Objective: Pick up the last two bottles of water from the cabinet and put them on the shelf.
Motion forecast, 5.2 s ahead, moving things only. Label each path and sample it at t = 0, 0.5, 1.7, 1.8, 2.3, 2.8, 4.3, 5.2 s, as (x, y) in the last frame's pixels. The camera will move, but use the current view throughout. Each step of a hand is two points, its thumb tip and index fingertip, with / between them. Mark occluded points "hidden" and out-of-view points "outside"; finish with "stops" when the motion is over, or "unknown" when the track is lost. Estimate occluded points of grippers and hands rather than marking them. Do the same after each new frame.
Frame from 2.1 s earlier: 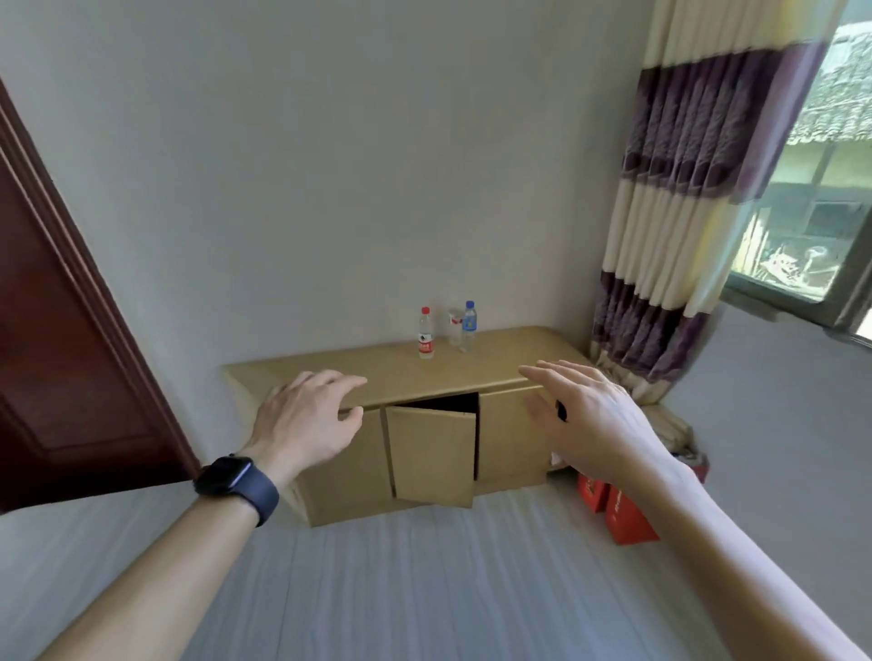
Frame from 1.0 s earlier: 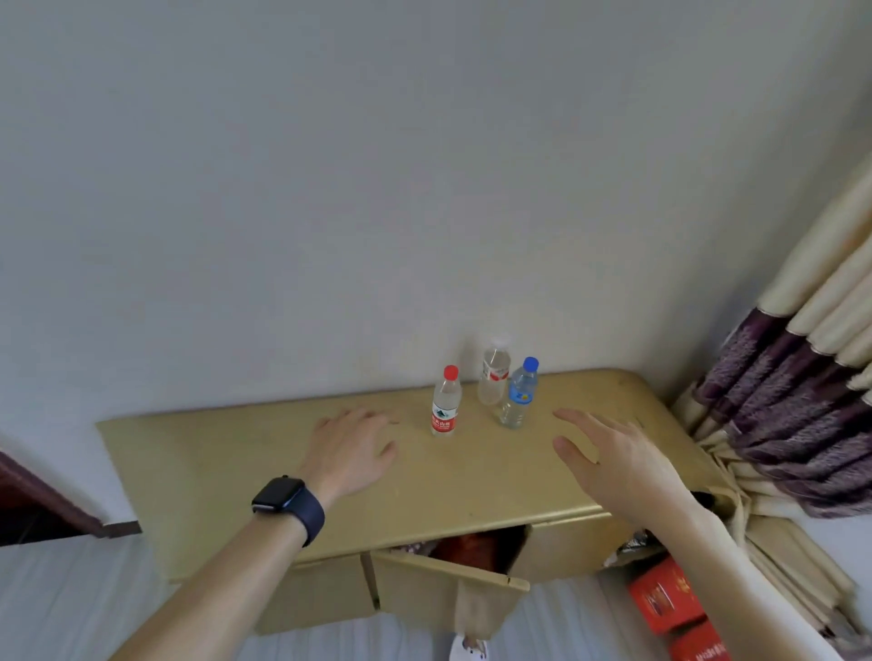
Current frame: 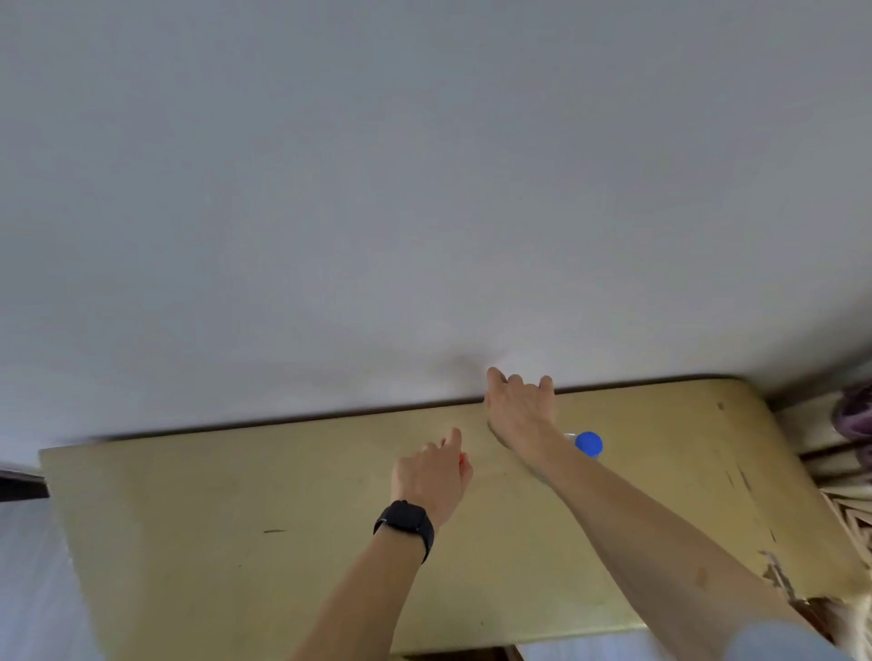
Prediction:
red-capped water bottle: (463, 466) (374, 518) outside hidden hidden hidden hidden hidden
white-capped water bottle: (507, 454) (485, 495) hidden hidden hidden hidden hidden hidden
left hand: (461, 450)/(448, 444) (352, 519)/(357, 505) unknown
right hand: (504, 397)/(505, 380) (468, 535)/(488, 509) unknown

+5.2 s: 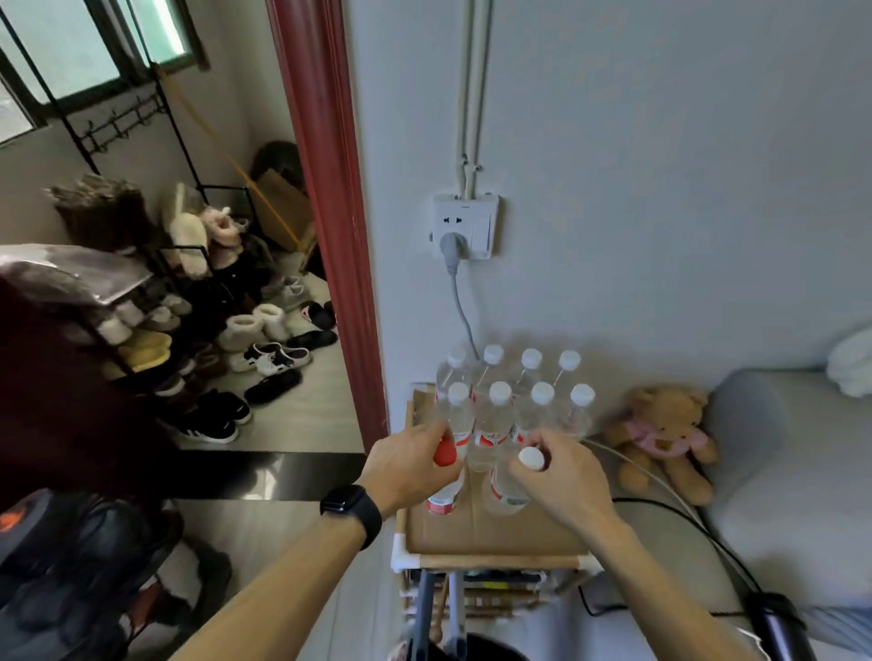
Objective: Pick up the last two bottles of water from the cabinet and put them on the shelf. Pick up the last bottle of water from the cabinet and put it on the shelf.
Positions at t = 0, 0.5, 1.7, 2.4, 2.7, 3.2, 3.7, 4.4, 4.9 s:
red-capped water bottle: (444, 480) (440, 481) (449, 467) stops
white-capped water bottle: (511, 484) (484, 475) (486, 472) (486, 465) stops
left hand: (462, 455)/(444, 446) (458, 453)/(454, 430) (468, 446)/(456, 426) (471, 443)/(465, 419) (468, 446)/(465, 421) (467, 443)/(462, 420) (472, 445)/(464, 418) (425, 601)/(415, 584) outside
right hand: (513, 462)/(531, 465) (478, 448)/(488, 441) (489, 450)/(514, 443) (498, 439)/(514, 436) (495, 438)/(511, 434) (491, 443)/(497, 432) (492, 442)/(496, 417) (510, 592)/(504, 577) outside

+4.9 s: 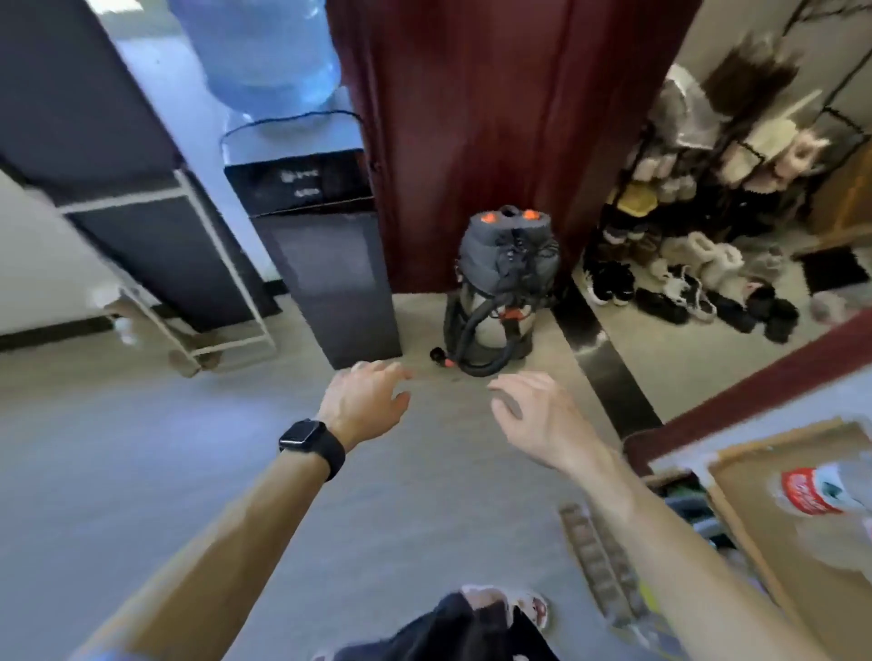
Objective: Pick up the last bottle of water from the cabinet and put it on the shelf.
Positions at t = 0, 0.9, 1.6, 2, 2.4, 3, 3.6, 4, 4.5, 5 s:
right hand: (496, 402)/(492, 389) outside unknown

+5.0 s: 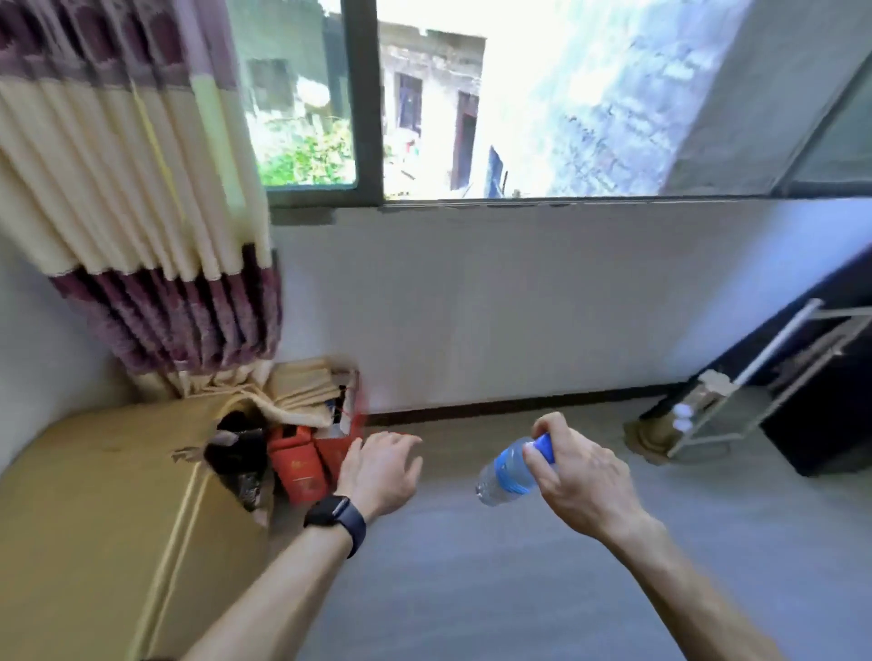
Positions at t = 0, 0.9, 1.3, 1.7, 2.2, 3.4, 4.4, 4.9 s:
blue-capped water bottle: (514, 470) outside outside outside outside outside outside outside
left hand: (421, 459)/(420, 443) outside outside outside outside outside outside outside
right hand: (534, 441)/(545, 441) outside outside outside outside outside outside outside

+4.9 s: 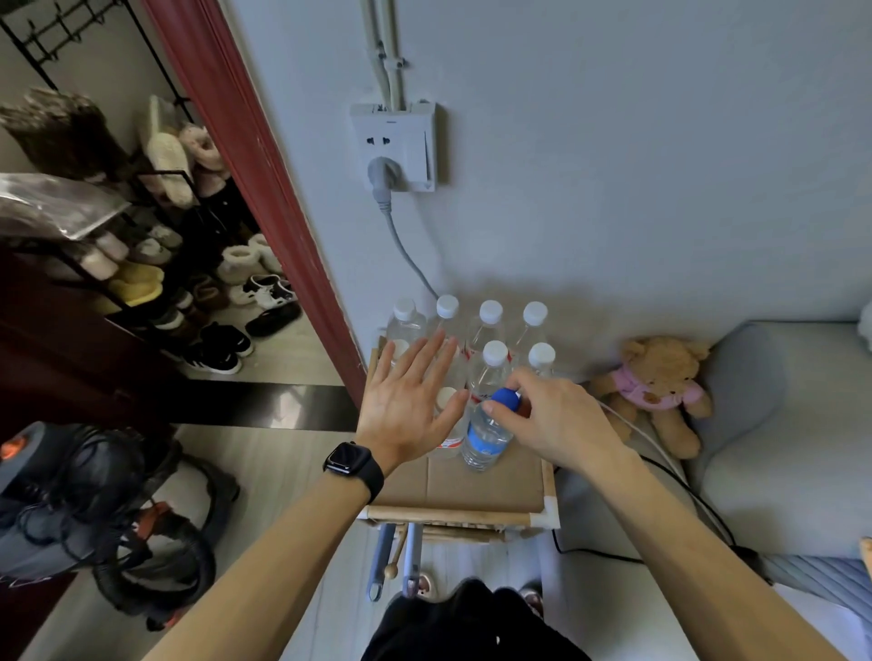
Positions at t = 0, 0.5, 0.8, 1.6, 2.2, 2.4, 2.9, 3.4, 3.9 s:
left hand: (461, 389)/(448, 339) (464, 388)/(449, 339) (464, 389)/(449, 340) (463, 385)/(451, 335) (473, 377)/(468, 330) (474, 377)/(468, 330) (515, 392)/(497, 336) (512, 388)/(491, 332) (511, 385)/(493, 331)
right hand: (487, 401)/(509, 394) (488, 409)/(506, 399) (482, 398)/(518, 400) (505, 423)/(515, 390) (497, 423)/(493, 393) (520, 426)/(508, 388) (543, 348)/(554, 314) (541, 350)/(538, 316) (559, 356)/(558, 323)

